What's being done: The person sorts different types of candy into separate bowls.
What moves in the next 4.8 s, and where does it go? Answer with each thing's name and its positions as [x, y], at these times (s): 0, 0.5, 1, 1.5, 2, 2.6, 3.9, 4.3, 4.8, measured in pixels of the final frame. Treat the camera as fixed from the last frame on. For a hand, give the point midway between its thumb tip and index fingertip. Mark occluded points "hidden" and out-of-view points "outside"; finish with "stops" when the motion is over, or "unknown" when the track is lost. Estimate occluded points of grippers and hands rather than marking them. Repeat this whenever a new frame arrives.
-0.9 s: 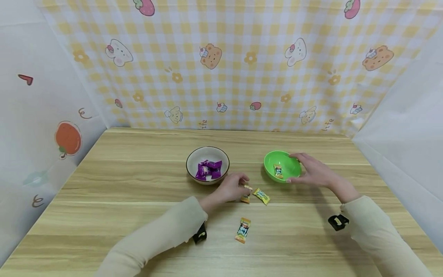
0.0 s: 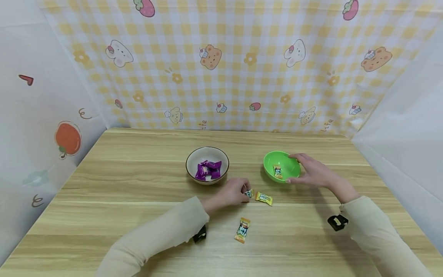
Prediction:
orange-yellow wrapped candy: [248, 194] [262, 182] [275, 168] [277, 165] [280, 176] stops
left hand: [248, 198] [262, 186] [274, 172] [278, 168] [283, 163] [273, 185] [264, 203] [264, 203] [263, 198]

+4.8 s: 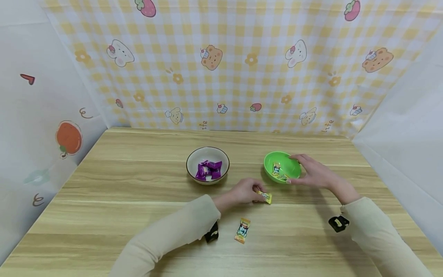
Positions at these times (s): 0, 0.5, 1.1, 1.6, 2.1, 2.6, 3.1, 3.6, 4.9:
yellow wrapped candy: [264, 196] [266, 181] [273, 165] [276, 161] [281, 171] stops
orange wrapped candy with cow picture: [242, 230] [242, 230] [242, 230] [242, 230] [242, 230] [242, 230] [242, 230] [242, 230] [242, 219]
left hand: [264, 198] [264, 182] [271, 167] [276, 161] [280, 165] [274, 173] [257, 197] [243, 218] [245, 217]

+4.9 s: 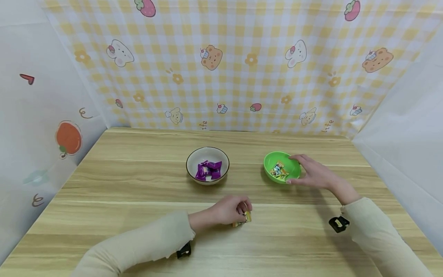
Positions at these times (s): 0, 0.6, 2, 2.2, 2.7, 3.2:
orange wrapped candy with cow picture: [242, 219] [247, 201] [279, 164] [281, 165] [280, 172] [280, 172]
left hand: [245, 218] [251, 197] [279, 162] stops

